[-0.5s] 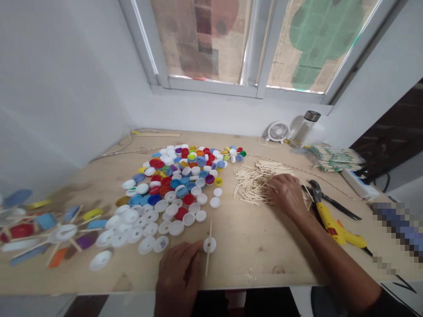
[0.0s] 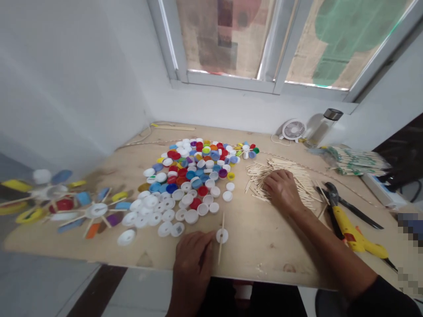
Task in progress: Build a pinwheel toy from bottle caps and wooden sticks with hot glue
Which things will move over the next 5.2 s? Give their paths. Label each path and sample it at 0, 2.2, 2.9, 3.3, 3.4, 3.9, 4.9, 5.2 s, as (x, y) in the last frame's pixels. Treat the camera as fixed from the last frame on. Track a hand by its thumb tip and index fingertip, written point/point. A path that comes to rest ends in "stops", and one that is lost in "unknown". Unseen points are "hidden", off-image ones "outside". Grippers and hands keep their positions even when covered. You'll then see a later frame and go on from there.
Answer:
yellow hot glue gun: (352, 235) (303, 263) (253, 278) (253, 278) (253, 279) (254, 273) (353, 234) (351, 231)
left hand: (210, 246)/(215, 236) (213, 250)/(214, 244) stops
right hand: (265, 183)/(265, 188) (285, 272)/(281, 257) (247, 278)/(250, 282) (248, 274)/(254, 283) (247, 274)/(254, 283) (245, 274)/(255, 279) (354, 239)/(347, 230) (355, 237)/(346, 227)

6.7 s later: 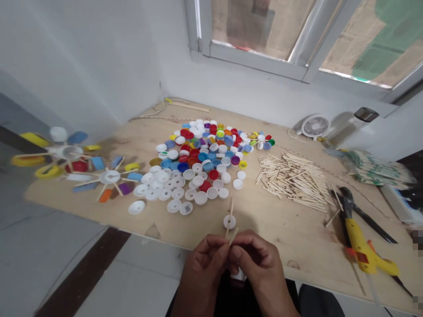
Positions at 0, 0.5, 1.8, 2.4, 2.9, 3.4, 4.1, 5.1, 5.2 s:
white bottle cap hub with stick spokes: (229, 222) (229, 222) (230, 221) (230, 221) (230, 221) (230, 223) (237, 233) stops
short wooden stick: (233, 236) (243, 225) (237, 223) (237, 223) (237, 223) (242, 224) (246, 222) (233, 224) (231, 223)
left hand: (233, 245)/(229, 251) (218, 237)/(223, 234) (222, 225)/(229, 223) (220, 225)/(228, 224) (221, 225)/(228, 224) (219, 226)/(228, 225) (224, 228)/(234, 223) (228, 241)/(235, 244) (228, 241)/(236, 242)
right hand: (232, 250)/(230, 252) (242, 232)/(243, 238) (245, 225)/(242, 230) (244, 225)/(241, 229) (244, 225)/(241, 230) (257, 226)/(253, 227) (269, 249)/(263, 252) (256, 250)/(247, 250) (252, 246)/(242, 245)

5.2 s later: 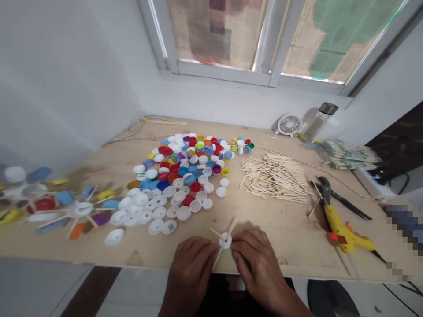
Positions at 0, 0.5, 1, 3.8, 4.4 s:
yellow hot glue gun: (341, 232) (341, 232) (341, 232) hidden (259, 286)
white bottle cap hub with stick spokes: (225, 241) (220, 234) stops
short wooden stick: (215, 232) (207, 234) stops
left hand: (211, 252)/(220, 251) (200, 254)/(205, 248) unknown
right hand: (238, 252)/(227, 253) (264, 210)/(258, 209) (268, 190)/(267, 193) unknown

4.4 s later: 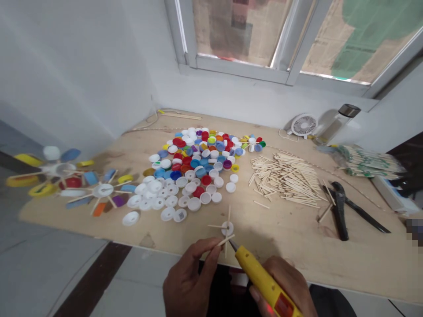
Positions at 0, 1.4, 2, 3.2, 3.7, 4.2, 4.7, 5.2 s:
yellow hot glue gun: (266, 284) (265, 282) (267, 280) (361, 245) (359, 233) (359, 235) stops
short wooden stick: (226, 240) (222, 239) (223, 239) hidden (228, 243) (225, 240) (238, 253) (240, 230)
right hand: (256, 287)/(265, 294) (255, 283)/(266, 295) (256, 281)/(266, 293) (362, 246)/(353, 236) (367, 240)/(352, 227) unknown

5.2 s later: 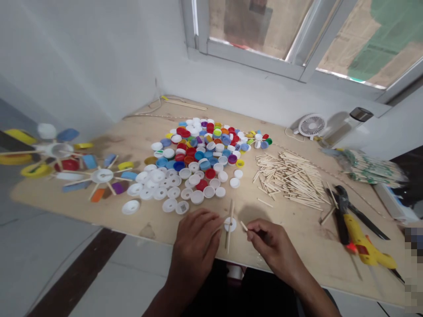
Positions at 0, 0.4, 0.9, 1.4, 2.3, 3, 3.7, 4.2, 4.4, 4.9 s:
left hand: (215, 234)/(224, 227) (219, 227)/(229, 222) (220, 225)/(230, 223) (218, 226)/(230, 224) (220, 225)/(230, 224) (219, 224)/(230, 224) (223, 235)/(233, 220) (231, 242)/(236, 223) (229, 243)/(236, 223) (222, 245)/(229, 233)
right hand: (247, 232)/(245, 239) (244, 228)/(239, 231) (245, 228)/(240, 232) (245, 228)/(240, 232) (246, 224)/(242, 229) (245, 223)/(240, 228) (252, 226)/(246, 222) (262, 233)/(254, 231) (262, 233)/(255, 230) (267, 232)/(260, 232)

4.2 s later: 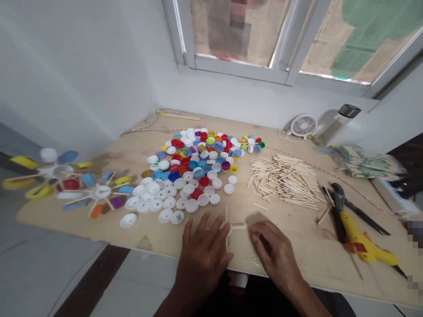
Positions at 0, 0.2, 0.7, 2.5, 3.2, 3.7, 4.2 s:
yellow hot glue gun: (361, 242) (361, 242) (361, 242) (358, 240) (351, 237) (356, 238) (326, 248)
short wooden stick: (239, 227) (239, 226) (239, 231) (235, 215) (239, 223) (240, 224) (243, 226)
left hand: (226, 248)/(230, 229) (224, 249)/(230, 229) (216, 252)/(222, 239) (206, 240)/(209, 233) (214, 235)/(217, 232) (213, 235)/(220, 230) (217, 229)/(224, 229)
right hand: (256, 237)/(248, 235) (256, 237)/(249, 234) (260, 236)/(254, 236) (372, 243)/(364, 234) (371, 249)/(360, 232) (364, 252)/(358, 235) (308, 254)/(303, 247)

